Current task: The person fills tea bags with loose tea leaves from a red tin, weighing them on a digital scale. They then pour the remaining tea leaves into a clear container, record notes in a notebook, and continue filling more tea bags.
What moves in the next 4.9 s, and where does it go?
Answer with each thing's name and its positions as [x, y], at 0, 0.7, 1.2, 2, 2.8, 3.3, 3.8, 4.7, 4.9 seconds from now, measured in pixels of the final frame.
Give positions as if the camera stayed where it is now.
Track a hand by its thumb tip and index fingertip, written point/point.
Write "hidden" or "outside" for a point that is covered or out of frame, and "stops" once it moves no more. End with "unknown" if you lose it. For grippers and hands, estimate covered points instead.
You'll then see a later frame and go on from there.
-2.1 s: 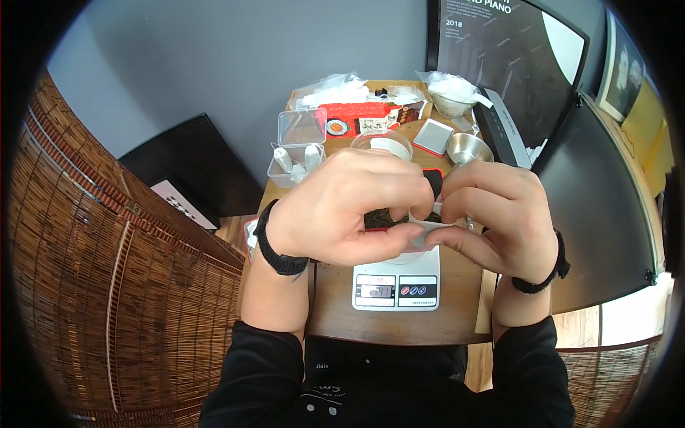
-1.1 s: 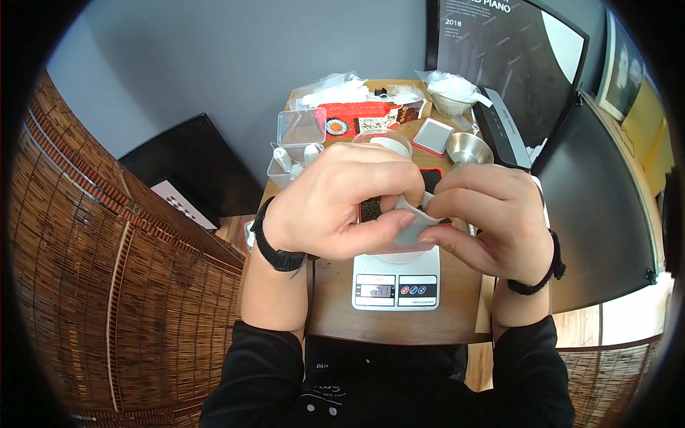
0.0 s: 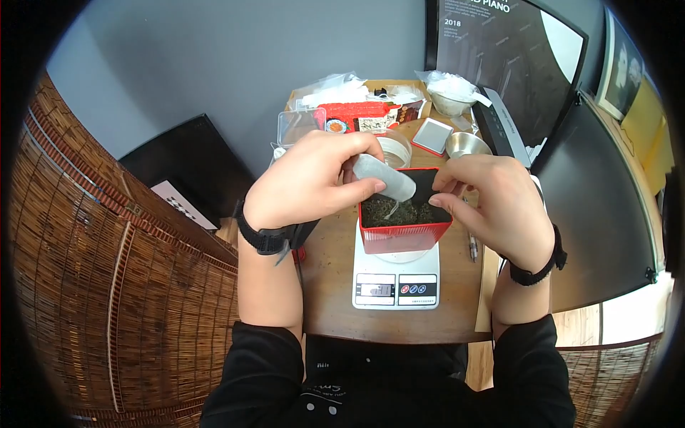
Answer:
white drawstring tea bag: [384, 178] [397, 189] [401, 195] [418, 198] [414, 189] [401, 202] [409, 187] [412, 187] [410, 194]
left hand: [374, 186]/[374, 167] [389, 199]/[399, 176] [390, 200]/[403, 172] [401, 183]/[402, 175] [398, 183]/[399, 172] [409, 180]/[398, 172] [393, 176]/[405, 156] [402, 173]/[401, 164] [403, 174]/[398, 168]
right hand: [440, 200]/[444, 190] [420, 189]/[421, 176] [428, 182]/[429, 176] [429, 180]/[437, 178] [432, 178]/[424, 154] [424, 194]/[409, 151] [427, 183]/[412, 143] [420, 193]/[407, 145] [424, 191]/[407, 147]

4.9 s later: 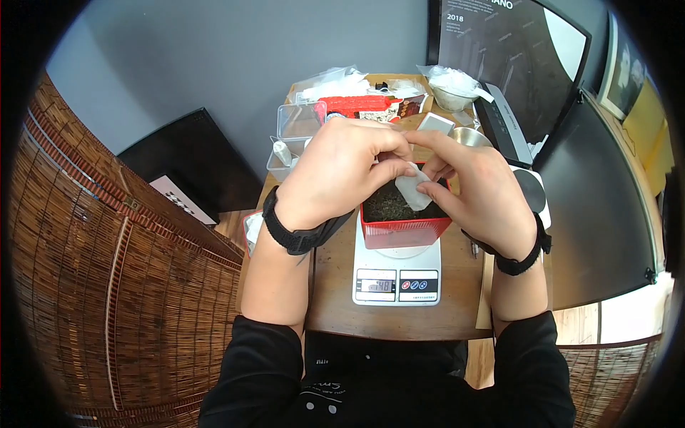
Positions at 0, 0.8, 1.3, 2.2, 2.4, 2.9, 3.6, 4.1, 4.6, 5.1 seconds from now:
white drawstring tea bag: [413, 187] [406, 186] [405, 185] [407, 181] [402, 182] [405, 192] [397, 174] [395, 187] [400, 183] [395, 182]
left hand: [406, 167]/[401, 161] [406, 169]/[401, 162] [404, 168]/[407, 160] [412, 170]/[388, 164] [411, 166]/[387, 162] [411, 164]/[390, 163] [404, 154]/[386, 155] [401, 155]/[382, 159] [405, 152]/[388, 154] [399, 146]/[382, 153]
right hand: [427, 185]/[410, 139] [433, 187]/[405, 133] [429, 187]/[410, 129] [424, 189]/[403, 126] [437, 187]/[413, 119] [436, 196]/[408, 133] [422, 195]/[399, 130] [428, 184]/[406, 117] [436, 185]/[409, 107] [430, 207]/[406, 125]

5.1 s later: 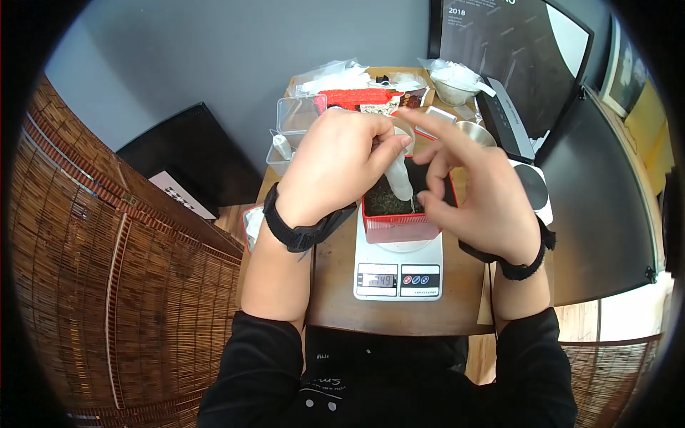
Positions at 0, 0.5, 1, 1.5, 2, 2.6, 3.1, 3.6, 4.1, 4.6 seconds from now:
white drawstring tea bag: [398, 175] [403, 170] [417, 164] [415, 175] [357, 152] [241, 230] [274, 234] [287, 241] hidden hidden
white drawstring tea bag: [281, 146] [281, 146] [281, 146] [281, 146] [281, 146] [281, 146] [281, 146] [283, 146] [371, 114] [470, 182]
left hand: [402, 140]/[384, 146] [397, 136]/[377, 142] [395, 140]/[377, 143] [401, 152]/[386, 151] [338, 129]/[329, 131] [233, 215]/[232, 208] [261, 232]/[265, 228] [285, 136]/[272, 135] [345, 107]/[350, 96] [457, 174]/[453, 116]
right hand: [433, 201]/[409, 117] [444, 178]/[429, 100] [442, 175]/[435, 146] [430, 174]/[435, 167] [446, 208]/[443, 201] [429, 285]/[419, 274] [443, 285]/[439, 272] [463, 303]/[464, 289] [479, 246]/[479, 214] [473, 183]/[463, 140]

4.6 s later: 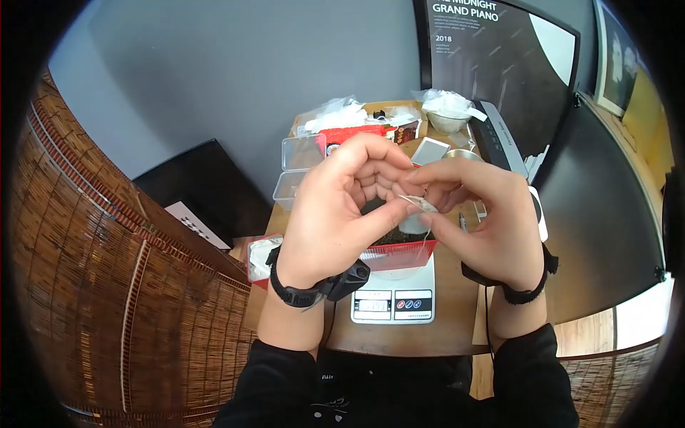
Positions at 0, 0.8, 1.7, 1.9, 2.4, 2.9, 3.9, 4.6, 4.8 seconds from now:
white drawstring tea bag: [415, 216] [395, 223] [394, 233] [389, 226] [396, 237] [395, 231] [398, 229] [402, 209] [386, 197]
left hand: [413, 208]/[405, 159] [382, 210]/[385, 199] [383, 217]/[392, 211] [381, 211]/[389, 205] [370, 236]/[370, 220] [372, 219]/[368, 210] [389, 228]/[392, 220] [393, 251]/[412, 178] [380, 215]/[386, 186]
right hand: [430, 214]/[412, 180] [451, 168]/[450, 153] [405, 248]/[419, 224] [407, 242]/[420, 223] [412, 244]/[427, 225] [403, 251]/[428, 226] [414, 236]/[408, 232] [412, 217]/[424, 208] [409, 213]/[427, 204]

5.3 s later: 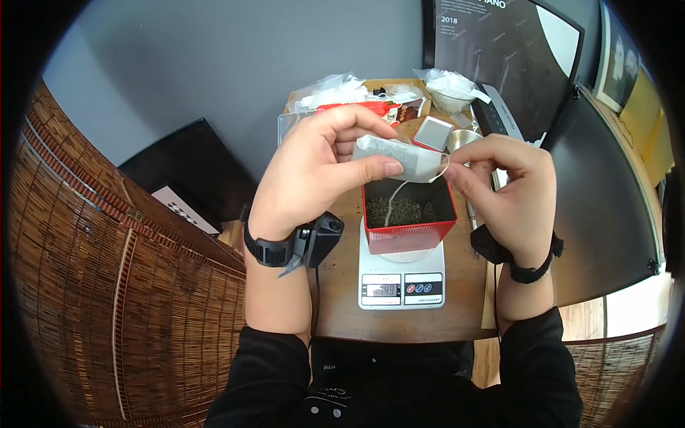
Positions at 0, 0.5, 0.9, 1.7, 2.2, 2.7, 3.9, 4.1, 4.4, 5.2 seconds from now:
white drawstring tea bag: [399, 159] [395, 176] [401, 181] [406, 183] [415, 186] [411, 193] [406, 185] [405, 186] [408, 185] [415, 192]
left hand: [393, 168]/[395, 138] [397, 188]/[393, 161] [401, 196]/[406, 161] [397, 185]/[393, 168] [392, 176]/[386, 165] [399, 180]/[389, 175] [393, 173]/[398, 157] [392, 173]/[394, 157] [396, 172]/[395, 157] [402, 169]/[403, 155]
right hand: [443, 171]/[454, 163] [443, 169]/[448, 159] [427, 190]/[427, 186] [432, 181]/[432, 166] [440, 174]/[444, 164] [432, 177]/[434, 172] [438, 181]/[421, 144] [448, 183]/[427, 139] [441, 180]/[422, 134] [441, 177]/[420, 141]

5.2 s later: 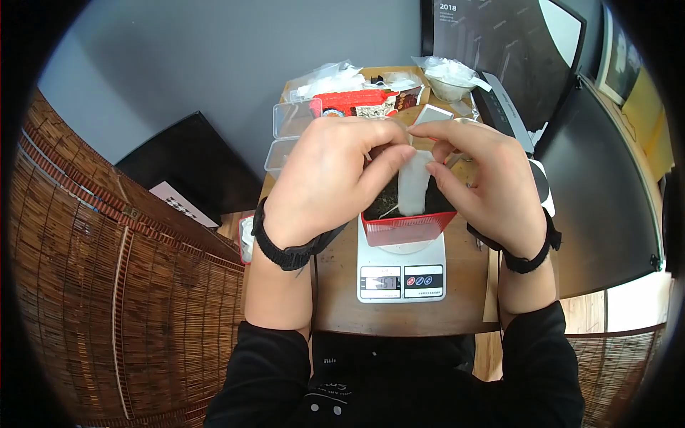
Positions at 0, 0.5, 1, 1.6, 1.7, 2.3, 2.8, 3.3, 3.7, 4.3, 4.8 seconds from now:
white drawstring tea bag: [413, 182] [407, 168] [402, 165] [402, 163] [401, 161] [413, 169] [402, 160] [401, 162] [399, 160] [397, 160] [367, 129]
left hand: [400, 158]/[400, 143] [393, 153]/[388, 143] [391, 152]/[376, 145] [388, 151]/[381, 141] [388, 149]/[379, 142] [392, 160]/[399, 145] [391, 149]/[388, 142] [386, 150]/[385, 142] [383, 150]/[383, 143] [379, 147]/[376, 143] [339, 107]/[340, 115]
right hand: [441, 166]/[419, 127] [439, 177]/[413, 133] [434, 190]/[406, 132] [442, 184]/[413, 124] [442, 182]/[414, 123] [421, 157]/[431, 152] [435, 182]/[408, 116] [446, 200]/[413, 127] [447, 187]/[415, 120] [430, 191]/[404, 120] [452, 184]/[439, 105]

